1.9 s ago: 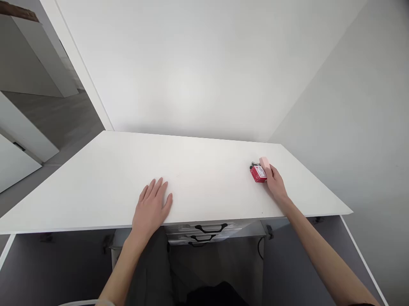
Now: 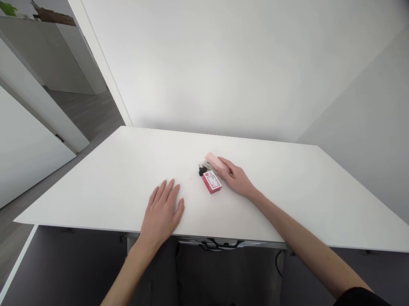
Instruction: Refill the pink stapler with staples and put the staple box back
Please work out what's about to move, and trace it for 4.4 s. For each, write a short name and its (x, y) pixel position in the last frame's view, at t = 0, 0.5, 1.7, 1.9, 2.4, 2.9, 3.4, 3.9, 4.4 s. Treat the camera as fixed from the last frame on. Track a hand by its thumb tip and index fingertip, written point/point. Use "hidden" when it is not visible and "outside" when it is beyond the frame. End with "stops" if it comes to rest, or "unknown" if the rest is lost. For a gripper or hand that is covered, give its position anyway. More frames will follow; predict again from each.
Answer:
black binder clips: (202, 170) (203, 169) (150, 158) stops
red and white staple box: (211, 186) (211, 186) (211, 186) (215, 185) (175, 175) (164, 171) stops
red and white staple box: (212, 183) (212, 183) (212, 183) (214, 183) (173, 172) (145, 179) stops
red and white staple box: (212, 180) (212, 180) (212, 180) (215, 180) (173, 170) (144, 175) (135, 178) (133, 182) (133, 182)
left hand: (181, 200)/(181, 186) (196, 177)/(205, 164) (203, 188)/(200, 164) (223, 195)/(217, 166) (183, 178)/(168, 157) (154, 183)/(138, 163) (143, 184)/(127, 166) (149, 190)/(145, 169) (160, 176)/(160, 165)

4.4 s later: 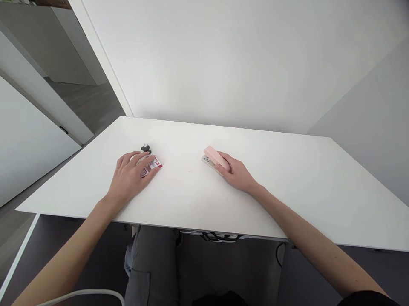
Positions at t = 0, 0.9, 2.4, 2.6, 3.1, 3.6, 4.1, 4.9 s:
pink stapler: (216, 158) (215, 164) (218, 166) (218, 166) (217, 167) (218, 167) (216, 169) (213, 171)
silver strip of staples: hidden hidden hidden hidden hidden (208, 167) (203, 165) (187, 156)
left hand: (157, 168)/(157, 157) (212, 168)/(210, 167) (216, 174)/(214, 175) (217, 174)/(214, 174) (214, 172)/(214, 175) (217, 170)/(217, 173) (205, 164)/(202, 167) (185, 154)/(182, 158)
right hand: (217, 165)/(213, 154) (214, 170)/(214, 163) (220, 166)/(216, 161) (220, 166)/(216, 162) (220, 167)/(215, 163) (221, 165)/(215, 161) (219, 167)/(214, 162) (213, 176)/(211, 169)

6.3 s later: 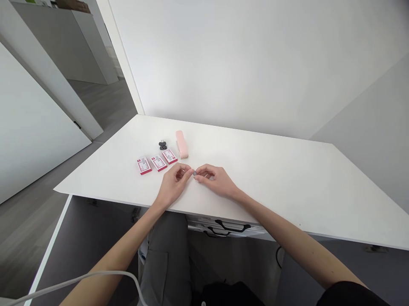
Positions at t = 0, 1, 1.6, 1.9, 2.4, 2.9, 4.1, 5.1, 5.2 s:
red and white staple box: (169, 156) (172, 158) (204, 170) (205, 172) (196, 165) (197, 165) (202, 171) (201, 166) (200, 165)
silver strip of staples: (194, 173) (206, 166) (210, 170) (211, 172) (212, 171) (213, 167) (209, 171) hidden hidden
left hand: (194, 169)/(191, 173) (179, 163)/(172, 149) (210, 177)/(201, 156) (206, 162)/(201, 162) (191, 153)/(193, 158) (192, 154)/(192, 160) (201, 159)/(197, 157) (193, 156)/(193, 154) (193, 156)/(191, 153)
right hand: (195, 178)/(195, 175) (207, 166)/(207, 169) (211, 172)/(210, 176) (214, 172)/(212, 176) (214, 171)/(211, 175) (215, 167)/(212, 170) (209, 176)/(209, 171) (213, 167)/(210, 164) (213, 165)/(209, 164)

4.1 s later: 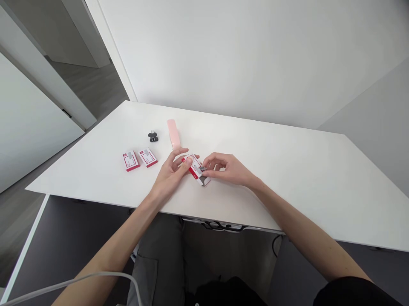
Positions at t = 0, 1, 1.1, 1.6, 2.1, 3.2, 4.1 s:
red and white staple box: (196, 168) (194, 163) (194, 161) (195, 161) (197, 164) (171, 159) (159, 152)
left hand: (193, 157)/(190, 152) (184, 152)/(184, 149) (183, 152)/(183, 148) (189, 156)/(190, 148) (193, 159)/(194, 152) (178, 170)/(171, 147) (165, 158)/(159, 140)
right hand: (203, 176)/(204, 170) (207, 166)/(204, 162) (207, 164)/(203, 162) (207, 164)/(204, 161) (207, 164)/(206, 160) (208, 159)/(205, 159) (207, 159)/(204, 159)

